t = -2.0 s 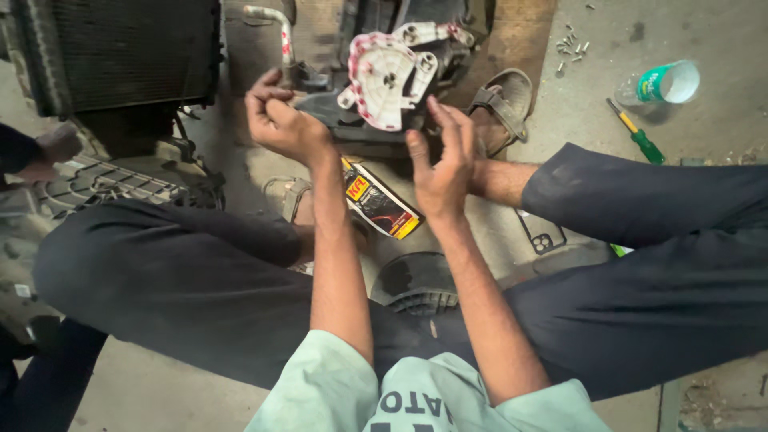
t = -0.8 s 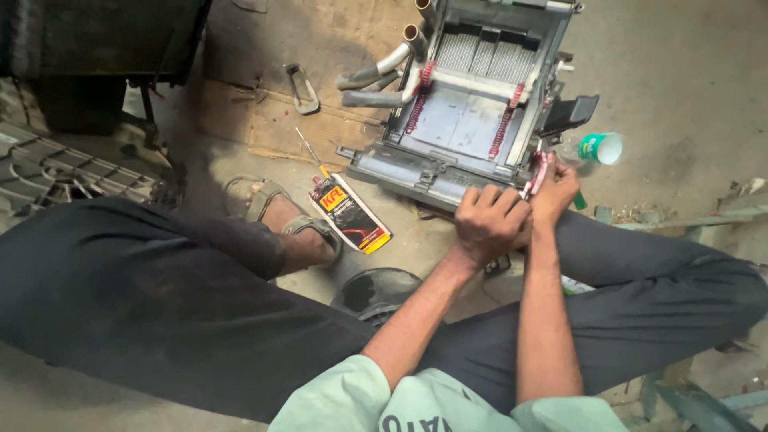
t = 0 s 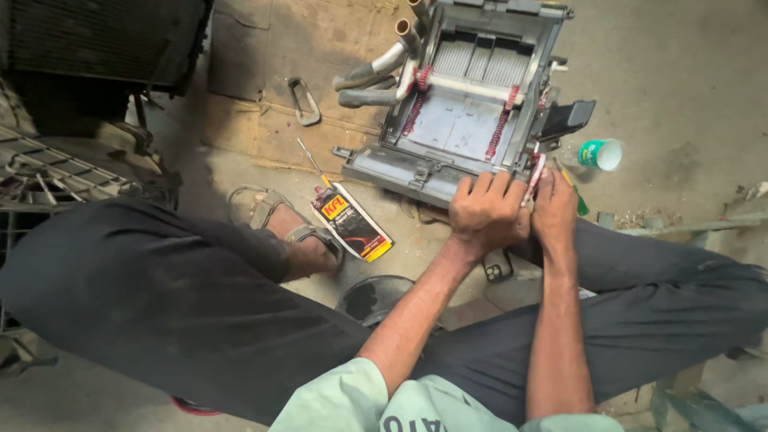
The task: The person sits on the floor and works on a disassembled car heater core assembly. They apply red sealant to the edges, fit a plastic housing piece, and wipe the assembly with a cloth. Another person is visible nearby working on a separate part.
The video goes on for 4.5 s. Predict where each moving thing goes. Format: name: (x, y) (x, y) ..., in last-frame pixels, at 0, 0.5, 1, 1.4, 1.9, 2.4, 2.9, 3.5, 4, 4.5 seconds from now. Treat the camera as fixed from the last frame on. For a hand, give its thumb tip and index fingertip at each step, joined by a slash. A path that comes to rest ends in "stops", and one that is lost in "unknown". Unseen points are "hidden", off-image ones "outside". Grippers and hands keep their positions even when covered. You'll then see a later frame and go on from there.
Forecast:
left hand: (522, 201)/(513, 199) (514, 205)/(506, 201) (512, 209)/(502, 204) (502, 203)/(494, 200) (496, 203)/(488, 199) (498, 204)/(488, 197) (495, 211)/(486, 202) (491, 209)/(481, 201) (495, 202)/(485, 197) (493, 200)/(479, 195)
right hand: (546, 169)/(537, 175) (550, 154)/(536, 163) (545, 150)/(537, 158) (540, 171)/(536, 172) (532, 168)/(528, 176) (540, 153)/(536, 157) (535, 153)/(536, 155) (541, 171)/(531, 158) (544, 183)/(536, 174) (533, 180)/(532, 173)

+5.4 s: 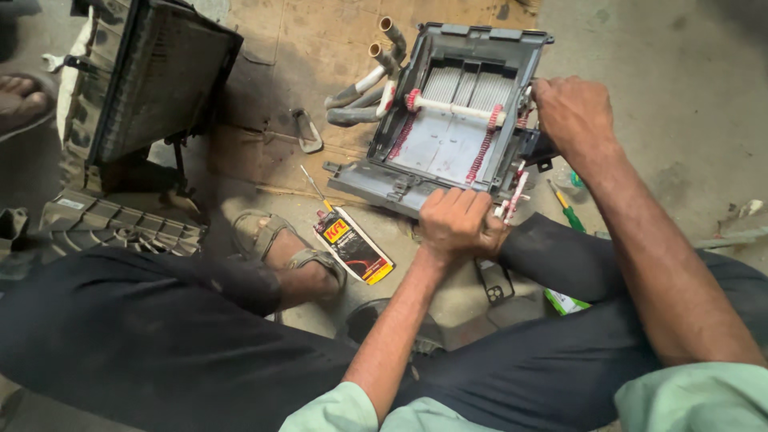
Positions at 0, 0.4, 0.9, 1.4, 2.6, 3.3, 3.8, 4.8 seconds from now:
left hand: (488, 212)/(481, 208) (494, 201)/(476, 213) (499, 204)/(480, 216) (498, 203)/(480, 218) (508, 209)/(482, 212) (504, 217)/(489, 209) (523, 210)/(493, 203) (509, 219)/(493, 207)
right hand: (547, 95)/(545, 94) (544, 96)/(544, 96) (441, 116)/(459, 105) (443, 111)/(455, 106) (540, 67)/(545, 67) (541, 72)/(542, 77) (544, 74)/(546, 86) (540, 62)/(524, 74)

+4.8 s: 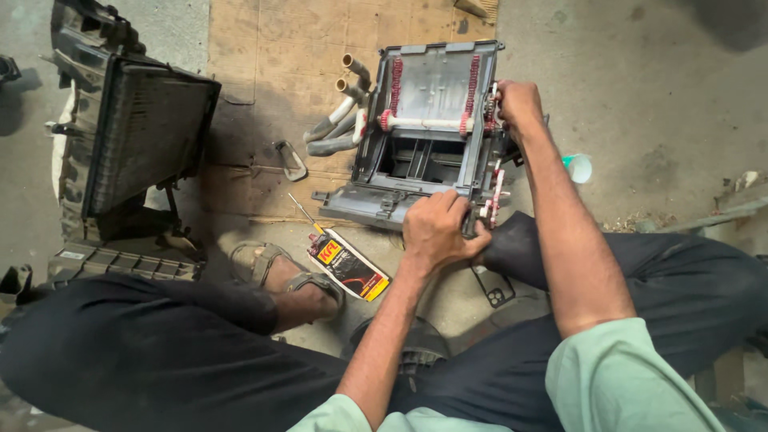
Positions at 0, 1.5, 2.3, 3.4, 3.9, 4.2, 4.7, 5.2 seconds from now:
black plastic car heater core housing with pipes: (425, 137) (410, 131) (410, 129) (417, 134) (418, 138) (417, 138) (417, 140) (413, 144)
left hand: (480, 223)/(463, 214) (436, 219)/(423, 208) (433, 216)/(420, 208) (414, 216)/(405, 209) (418, 221)/(409, 213) (419, 221)/(409, 212) (432, 219)/(422, 204) (443, 220)/(430, 206)
right hand: (494, 72)/(481, 84) (474, 61)/(481, 70) (477, 57)/(482, 72) (492, 101)/(489, 88) (489, 148)/(470, 113) (487, 153)/(472, 126) (489, 149)/(471, 119) (495, 142)/(475, 125)

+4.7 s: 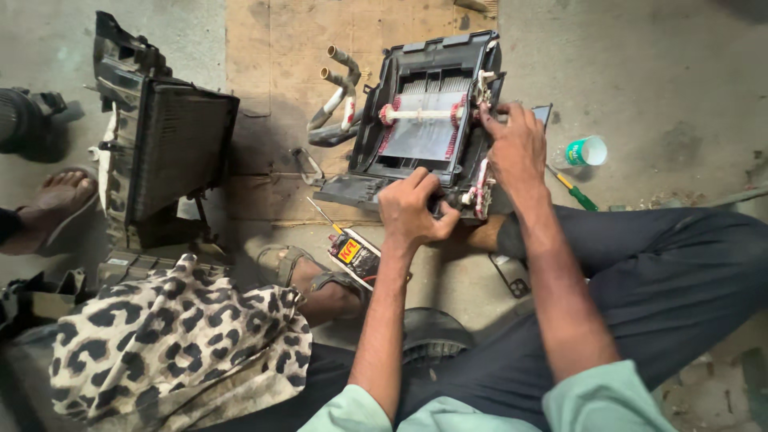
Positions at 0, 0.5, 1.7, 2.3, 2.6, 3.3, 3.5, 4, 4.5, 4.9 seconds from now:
right hand: (499, 133)/(478, 105) (504, 126)/(482, 110) (490, 79)/(498, 75) (504, 81)/(496, 78) (489, 86)/(491, 87) (495, 89)/(494, 90) (507, 95)/(499, 83) (485, 74)/(490, 77) (496, 84)/(490, 81) (504, 96)/(502, 97)

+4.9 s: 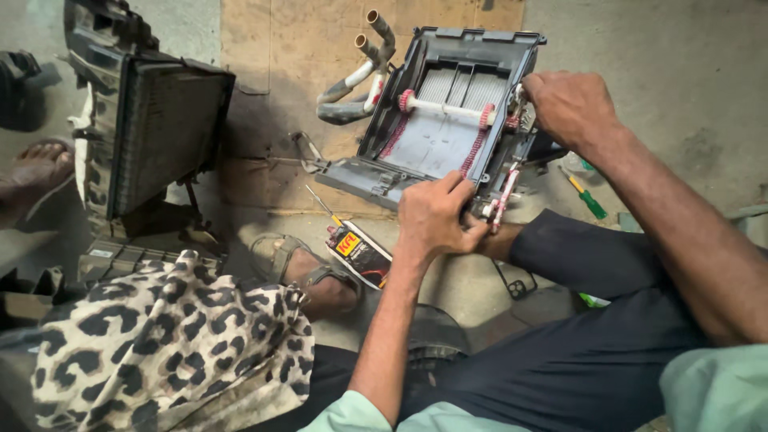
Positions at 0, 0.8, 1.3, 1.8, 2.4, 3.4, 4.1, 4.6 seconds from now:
left hand: (477, 218)/(465, 198) (488, 218)/(470, 205) (474, 212)/(455, 211) (477, 211)/(458, 216) (480, 211)/(451, 212) (458, 202)/(432, 215) (481, 210)/(455, 222) (453, 201)/(428, 215)
right hand: (534, 88)/(531, 89) (546, 85)/(537, 78) (537, 85)/(532, 77) (542, 96)/(536, 85) (526, 85)/(524, 86) (516, 62)/(524, 68) (532, 51)/(542, 65) (515, 59)/(524, 67)

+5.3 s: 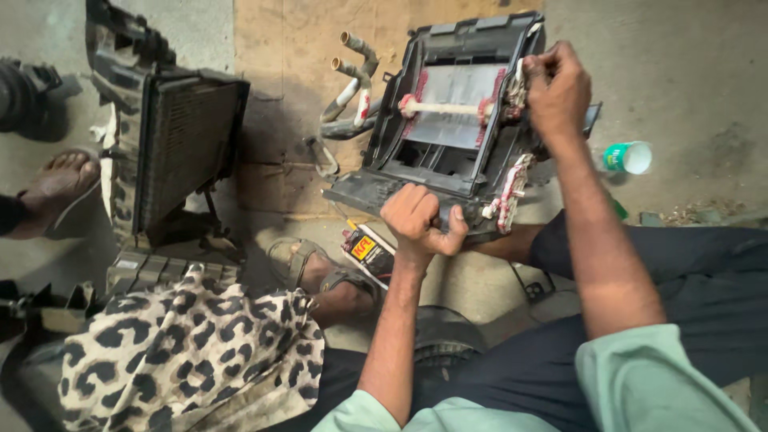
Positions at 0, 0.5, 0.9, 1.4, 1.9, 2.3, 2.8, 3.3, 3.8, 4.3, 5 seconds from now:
black plastic car heater core housing with pipes: (449, 124) (447, 123) (451, 125) (450, 128) (418, 176) (431, 179) (429, 176) (434, 178) (424, 176) (429, 186) (423, 188)
left hand: (454, 205)/(426, 222) (452, 204)/(419, 219) (465, 211)/(434, 223) (464, 210)/(435, 222) (466, 265)/(421, 267) (496, 282)/(448, 280) (506, 281)/(454, 291) (498, 278)/(448, 288) (489, 268)/(452, 268) (477, 290)/(445, 281) (471, 253)/(436, 247)
right hand: (528, 58)/(542, 67) (535, 68)/(536, 81) (524, 71)/(537, 98) (532, 80)/(546, 87) (482, 197)/(468, 183) (513, 265)/(474, 199) (491, 265)/(466, 211) (498, 268)/(476, 217) (482, 254)/(466, 205) (452, 282)/(441, 240) (516, 269)/(511, 219)

